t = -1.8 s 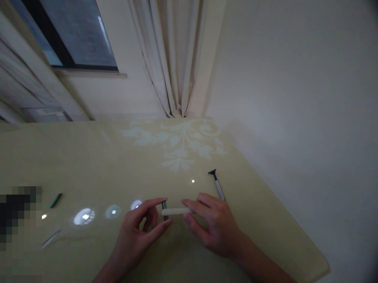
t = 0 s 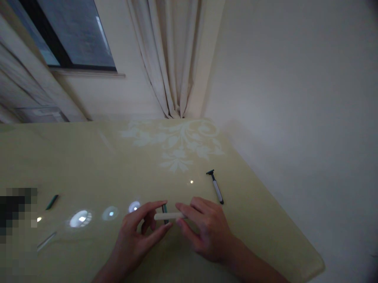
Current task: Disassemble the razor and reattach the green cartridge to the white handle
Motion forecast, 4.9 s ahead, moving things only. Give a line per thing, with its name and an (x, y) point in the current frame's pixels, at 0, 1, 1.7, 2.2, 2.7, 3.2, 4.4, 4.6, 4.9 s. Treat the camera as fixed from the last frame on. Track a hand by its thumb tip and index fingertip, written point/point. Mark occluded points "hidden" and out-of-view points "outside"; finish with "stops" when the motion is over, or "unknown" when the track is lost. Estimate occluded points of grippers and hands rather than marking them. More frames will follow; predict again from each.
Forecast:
white toothbrush: (182, 215) (189, 206) (189, 207) (186, 211) (183, 215) (189, 207) (187, 209) (189, 207) (189, 206)

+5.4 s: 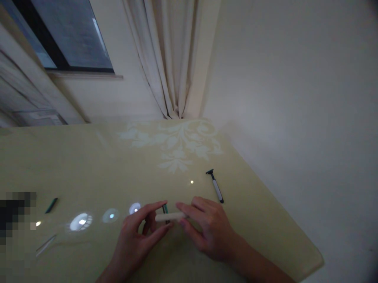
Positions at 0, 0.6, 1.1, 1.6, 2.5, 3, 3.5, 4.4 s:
green razor cartridge: (166, 212) (167, 215) (165, 212) (163, 211) (206, 182) (203, 182) stops
white toothbrush: (182, 215) (185, 211) (180, 218) (183, 216) (224, 175) (223, 178) (225, 186) (220, 187)
left hand: (167, 218)/(166, 203) (169, 219)/(166, 204) (167, 220)/(166, 204) (165, 217)/(162, 201) (208, 186)/(204, 178) (207, 186)/(201, 177) (203, 185)/(199, 177) (192, 193)/(192, 198)
right hand: (181, 217)/(176, 205) (182, 215)/(178, 202) (182, 217)/(177, 204) (182, 220)/(176, 207) (221, 174)/(218, 172) (222, 177)/(222, 178) (221, 178)/(222, 179) (224, 171)/(226, 174)

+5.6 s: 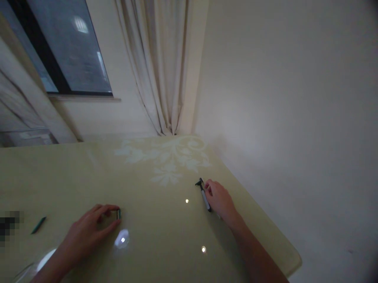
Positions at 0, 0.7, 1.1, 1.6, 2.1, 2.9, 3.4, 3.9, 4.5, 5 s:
white toothbrush: (211, 200) (172, 209) (150, 209) (144, 218) (136, 212) (131, 215) stops
white and black razor handle: (205, 197) (166, 207) (142, 210) (150, 213) (181, 210) (176, 216) (169, 231) (169, 241) stops
green razor cartridge: (198, 182) (158, 194) (134, 200) (140, 191) (169, 189) (164, 204) (154, 219) (152, 222) (151, 225) (149, 222)
left hand: (119, 216)/(119, 209) (116, 221)/(117, 213) (116, 221)/(117, 212) (126, 213)/(123, 203) (142, 233)/(145, 224) (148, 214)/(148, 225) (151, 242)/(155, 218) (150, 249)/(157, 224) (152, 255)/(158, 226) (152, 246)/(155, 222)
right hand: (207, 190)/(205, 189) (165, 206)/(166, 202) (139, 210)/(143, 207) (143, 205)/(150, 207) (173, 204)/(176, 205) (171, 216)/(165, 233) (165, 224)/(166, 253) (165, 230)/(160, 261) (164, 235)/(168, 258) (164, 235)/(169, 254)

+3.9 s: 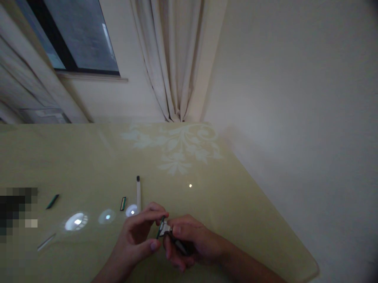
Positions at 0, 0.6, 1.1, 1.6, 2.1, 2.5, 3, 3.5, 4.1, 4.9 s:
green razor cartridge: (123, 204) (123, 204) (123, 204) (123, 204) (123, 204) (123, 204) (123, 203) (122, 203) (142, 204) (170, 230)
white and black razor handle: (178, 243) (177, 241) (177, 240) (210, 190) (220, 180) (218, 182) (210, 184) (204, 190) (196, 208) (185, 232)
green razor cartridge: (161, 228) (159, 233) (156, 230) (189, 207) (208, 186) (204, 186) hidden hidden (203, 187) (203, 187)
left hand: (157, 245)/(165, 217) (159, 252)/(165, 221) (159, 242)/(162, 216) (188, 211)/(188, 196) (205, 188)/(202, 181) (200, 184)/(196, 177) (146, 193)/(145, 181) (127, 205)/(128, 197) (138, 208)/(139, 193) (166, 244)/(172, 216)
right hand: (174, 228)/(167, 256) (173, 234)/(175, 254) (172, 233)/(177, 249) (213, 180)/(211, 194) (222, 168)/(219, 177) (219, 169)/(214, 179) (212, 173)/(207, 182) (204, 179)/(198, 190) (195, 191)/(187, 209) (180, 226)/(184, 247)

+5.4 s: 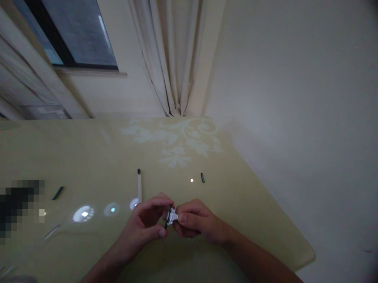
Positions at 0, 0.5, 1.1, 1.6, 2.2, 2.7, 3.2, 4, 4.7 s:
left hand: (165, 234)/(171, 205) (164, 235)/(169, 205) (164, 236)/(168, 205) (167, 235)/(168, 207) (168, 232)/(170, 205) (163, 235)/(168, 201) (169, 233)/(171, 205) (171, 226)/(171, 201) (171, 224)/(170, 201)
right hand: (180, 216)/(183, 237) (179, 217)/(177, 242) (177, 219)/(168, 243) (175, 222)/(174, 242) (175, 219)/(184, 239) (175, 217)/(179, 239) (171, 225)/(177, 238) (172, 214)/(170, 225) (171, 216)/(171, 227)

